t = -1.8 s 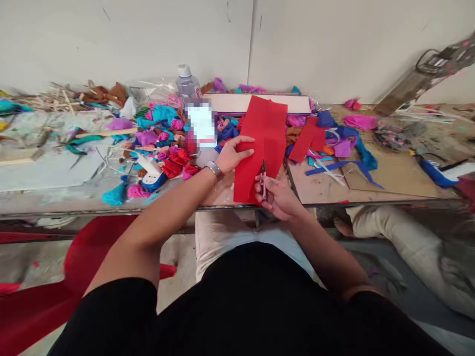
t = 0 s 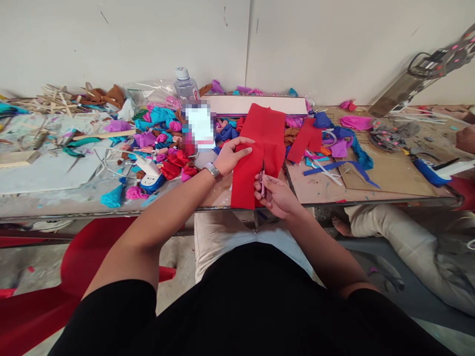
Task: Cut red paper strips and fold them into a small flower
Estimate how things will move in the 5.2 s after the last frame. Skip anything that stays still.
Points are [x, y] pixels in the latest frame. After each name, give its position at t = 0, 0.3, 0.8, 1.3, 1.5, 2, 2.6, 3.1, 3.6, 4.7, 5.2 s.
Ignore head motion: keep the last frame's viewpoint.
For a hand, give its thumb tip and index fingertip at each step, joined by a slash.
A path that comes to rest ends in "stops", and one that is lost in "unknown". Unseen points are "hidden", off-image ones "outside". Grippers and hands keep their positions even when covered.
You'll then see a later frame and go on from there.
small pink-handled scissors: [263, 179] [263, 178] [264, 175] [263, 175] [262, 175] [262, 174] [262, 174] [263, 175] [261, 176] [288, 150] [280, 125]
left hand: [252, 150]/[253, 144] [254, 155]/[254, 145] [255, 156]/[255, 145] [253, 152]/[254, 144] [254, 156]/[255, 146] [255, 158]/[256, 147] [256, 158]/[256, 148] [253, 151]/[255, 146] [256, 157]/[253, 141] [256, 128]/[253, 127] [253, 147]/[254, 137]
right hand: [259, 174]/[257, 178] [261, 174]/[256, 178] [260, 170]/[256, 174] [260, 171]/[255, 174] [261, 170]/[253, 172] [261, 169]/[256, 174] [259, 168]/[256, 175] [261, 170]/[256, 176] [263, 173]/[253, 176] [287, 147]/[279, 153] [280, 116]/[274, 125]

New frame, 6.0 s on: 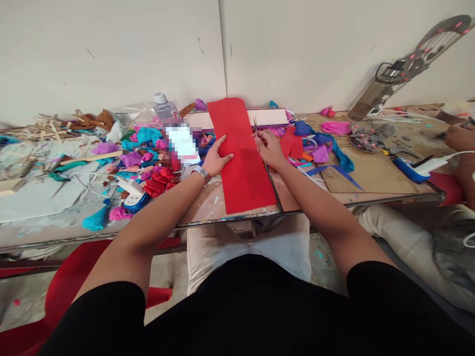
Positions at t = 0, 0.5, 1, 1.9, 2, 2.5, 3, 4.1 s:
small pink-handled scissors: [256, 133] [245, 163] [248, 170] [247, 169] [248, 169] [246, 171] stops
right hand: [254, 136]/[252, 138] [241, 162]/[241, 166] [245, 170]/[245, 176] [243, 167]/[243, 174] [243, 166]/[242, 172] [242, 171]/[243, 173] stops

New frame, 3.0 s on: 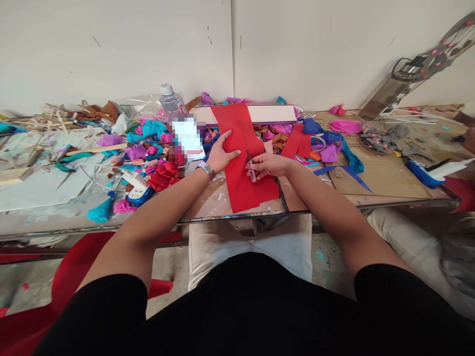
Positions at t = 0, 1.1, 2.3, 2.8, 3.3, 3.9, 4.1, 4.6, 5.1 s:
right hand: [247, 168]/[249, 170] [245, 171]/[248, 172] [244, 162]/[245, 168] [243, 160]/[245, 165] stops

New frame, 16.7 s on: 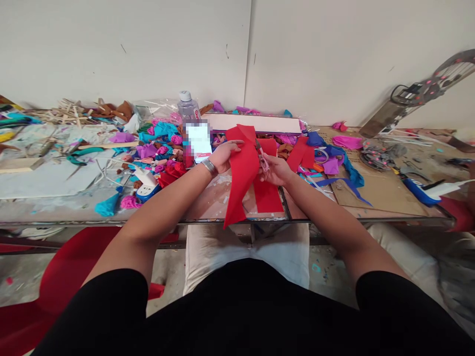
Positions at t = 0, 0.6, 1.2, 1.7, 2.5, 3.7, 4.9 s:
small pink-handled scissors: [262, 157] [266, 157] [258, 166] [256, 176] [253, 173] stops
left hand: [240, 151]/[245, 143] [236, 145]/[235, 136] [235, 149]/[235, 138] [234, 148]/[232, 135] stops
right hand: [259, 152]/[259, 160] [264, 151]/[262, 161] [251, 161]/[255, 169] [253, 177]/[254, 180] [253, 176]/[253, 180] [248, 172]/[252, 175] [249, 173]/[252, 176]

